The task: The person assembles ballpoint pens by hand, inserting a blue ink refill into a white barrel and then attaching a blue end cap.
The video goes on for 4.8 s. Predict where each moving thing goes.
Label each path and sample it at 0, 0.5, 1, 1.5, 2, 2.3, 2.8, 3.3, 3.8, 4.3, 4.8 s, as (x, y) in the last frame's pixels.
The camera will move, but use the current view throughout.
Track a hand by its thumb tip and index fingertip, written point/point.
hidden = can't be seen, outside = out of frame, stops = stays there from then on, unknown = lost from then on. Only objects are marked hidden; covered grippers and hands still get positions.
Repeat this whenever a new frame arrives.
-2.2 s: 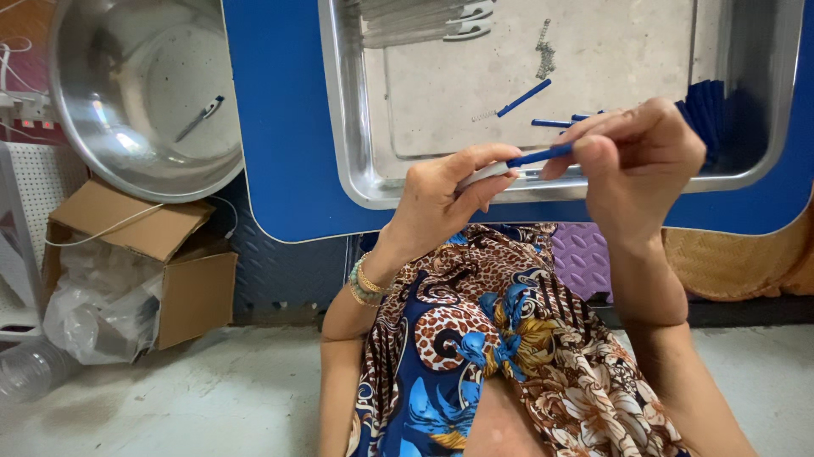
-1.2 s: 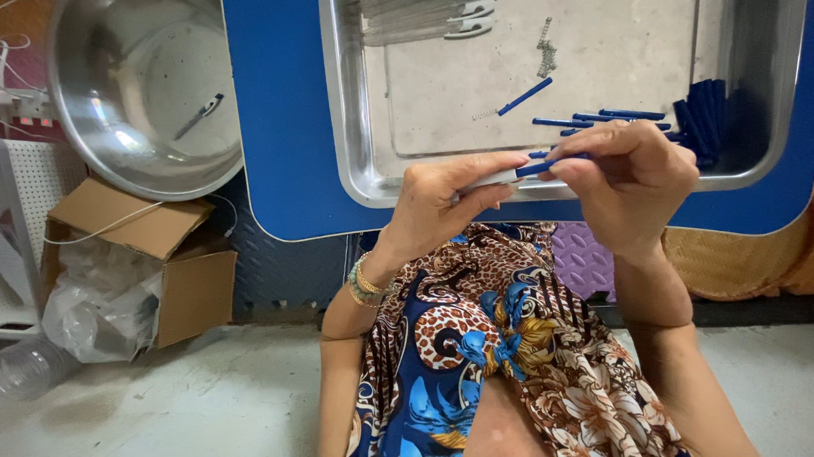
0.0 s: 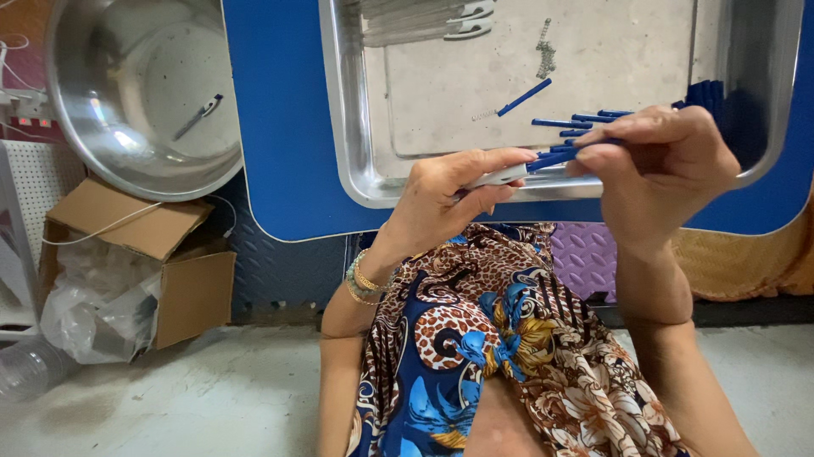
blue pen end cap: (566, 154) (561, 155) (549, 157) (543, 157) (543, 159) (557, 153) (570, 150) (566, 149) (556, 163) (545, 163) (338, 111)
left hand: (512, 192)/(527, 156) (510, 195)/(523, 161) (511, 187)/(521, 153) (508, 187)/(517, 154) (511, 188)/(519, 156) (509, 190)/(518, 155) (509, 188)/(522, 154) (508, 190)/(521, 159) (510, 189)/(522, 160) (508, 197)/(514, 161) (499, 180)/(507, 143)
right hand: (583, 138)/(624, 133) (578, 140)/(583, 136) (562, 145)/(594, 136) (555, 146)/(591, 136) (547, 162)/(592, 144) (556, 147)/(577, 128) (584, 133)/(610, 129) (584, 143)/(596, 127) (558, 157)/(594, 146) (538, 164)/(569, 154) (523, 172)/(522, 145)

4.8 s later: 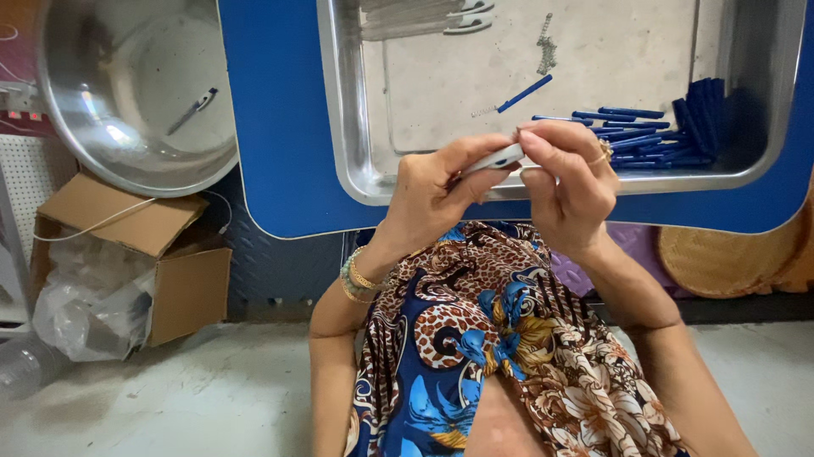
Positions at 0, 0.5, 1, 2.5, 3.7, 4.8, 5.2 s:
white pen barrel: (486, 163) (155, 89) (195, 61) (174, 65) stops
blue pen end cap: (337, 106) (141, 55) hidden hidden hidden hidden hidden
blue ink refill: hidden hidden hidden (651, 43) (535, 90) (549, 86) (544, 87)
left hand: (501, 178)/(509, 139) (177, 96)/(177, 73) (229, 46)/(213, 24) (525, 80)/(528, 78) (522, 115)/(536, 105) (506, 32)/(518, 20) (514, 38)/(524, 33)
right hand: (525, 169)/(524, 142) (691, 80)/(684, 73) (741, 5)/(733, 16) (666, 61)/(682, 60) (545, 104)/(552, 96) (567, 117)/(567, 108) (565, 120)/(563, 109)

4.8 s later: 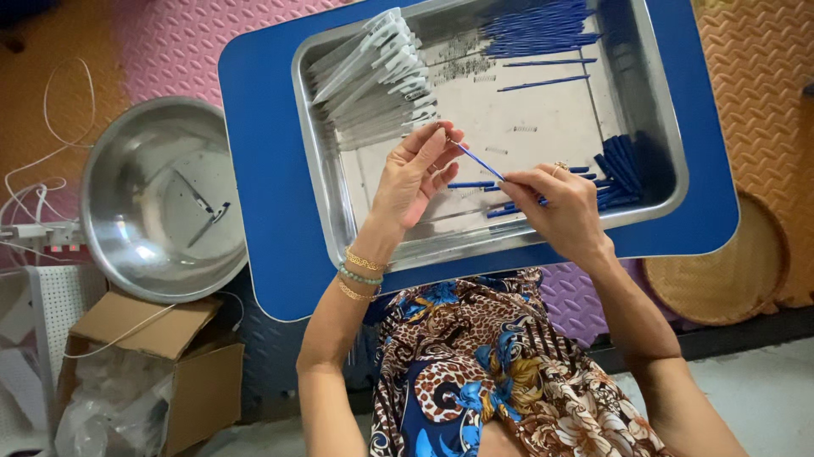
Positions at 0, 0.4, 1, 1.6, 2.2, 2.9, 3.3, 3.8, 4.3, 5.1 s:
blue ink refill: (485, 165) (482, 166) (484, 166) (578, 159) (555, 170) (521, 180) (518, 192) (526, 211) (544, 208) hidden
small metal spring: (449, 138) (454, 142) (472, 147) (579, 142) (547, 156) (494, 176) (489, 195) (497, 213) (495, 223) hidden
white pen barrel: hidden hidden hidden (388, 133) (388, 137) (433, 189) (431, 201) (463, 224) (465, 230) (439, 203)
left hand: (442, 134)/(450, 124) (449, 137)/(457, 132) (484, 159)/(485, 149) (400, 149)/(401, 137) (411, 137)/(411, 138) (439, 192)/(446, 175) (445, 201)/(459, 189) (459, 232)/(472, 210) (459, 240)/(480, 220) (446, 222)/(440, 177)
right hand: (505, 185)/(503, 179) (504, 187)/(501, 179) (496, 186)/(491, 182) (574, 179)/(572, 174) (563, 187)/(559, 183) (544, 190)/(543, 182) (570, 192)/(545, 186) (574, 194)/(546, 202) (542, 213)/(564, 181) (474, 189)/(470, 179)

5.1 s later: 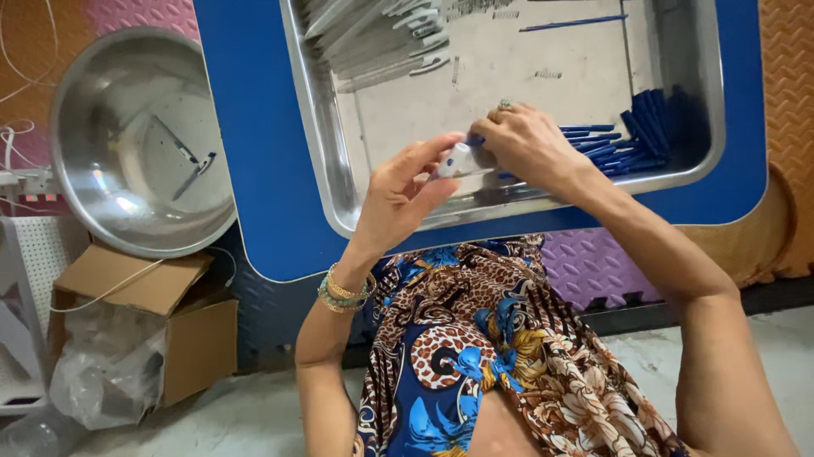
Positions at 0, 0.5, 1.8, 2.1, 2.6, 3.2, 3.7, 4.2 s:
white pen barrel: (449, 164) (433, 160) (451, 175) (455, 172) (459, 178) (463, 181) (461, 177) (454, 179)
blue pen end cap: (474, 138) (483, 137) (530, 133) (531, 133) (520, 138) (514, 144) (503, 144) hidden
left hand: (455, 185)/(451, 133) (463, 171)/(459, 136) (466, 185)/(476, 151) (462, 185)/(476, 146) (456, 185)/(479, 156) (461, 185)/(486, 163) (462, 179)/(488, 157) (462, 178)/(490, 156)
right hand: (484, 147)/(480, 135) (491, 145)/(490, 132) (551, 114)/(541, 110) (548, 116)/(539, 111) (532, 125)/(519, 114) (508, 142)/(519, 125) (509, 135)/(507, 129) (505, 148)/(493, 143)

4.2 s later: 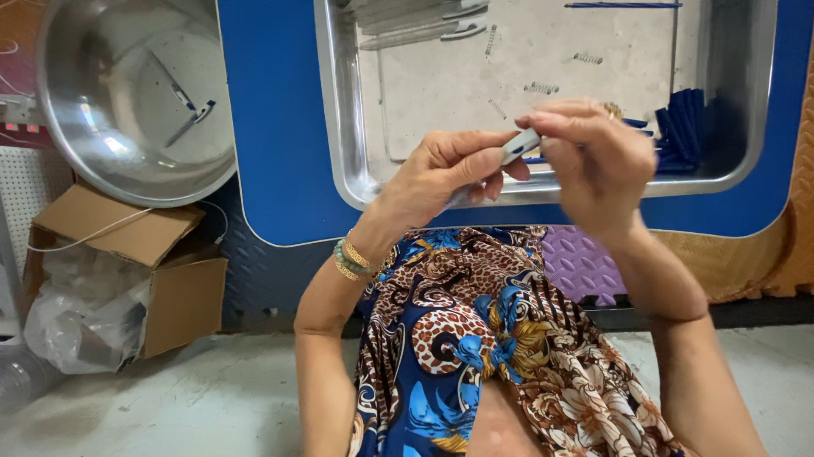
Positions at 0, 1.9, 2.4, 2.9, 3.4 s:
white pen barrel: (501, 157) (178, 97) stops
blue ink refill: (622, 5) (607, 6) (619, 48) (535, 101) (537, 99)
small metal spring: (491, 39) (491, 39) (501, 53) (511, 67) (522, 74)
left hand: (497, 158)/(527, 137) (324, 70)/(330, 47) (475, 27)/(487, 20) (507, 57)/(511, 29) (518, 68)/(521, 43)
right hand: (551, 130)/(538, 123) (657, 22)/outside (637, 66)/(628, 47) (548, 122)/(544, 109) (549, 122)/(545, 109)

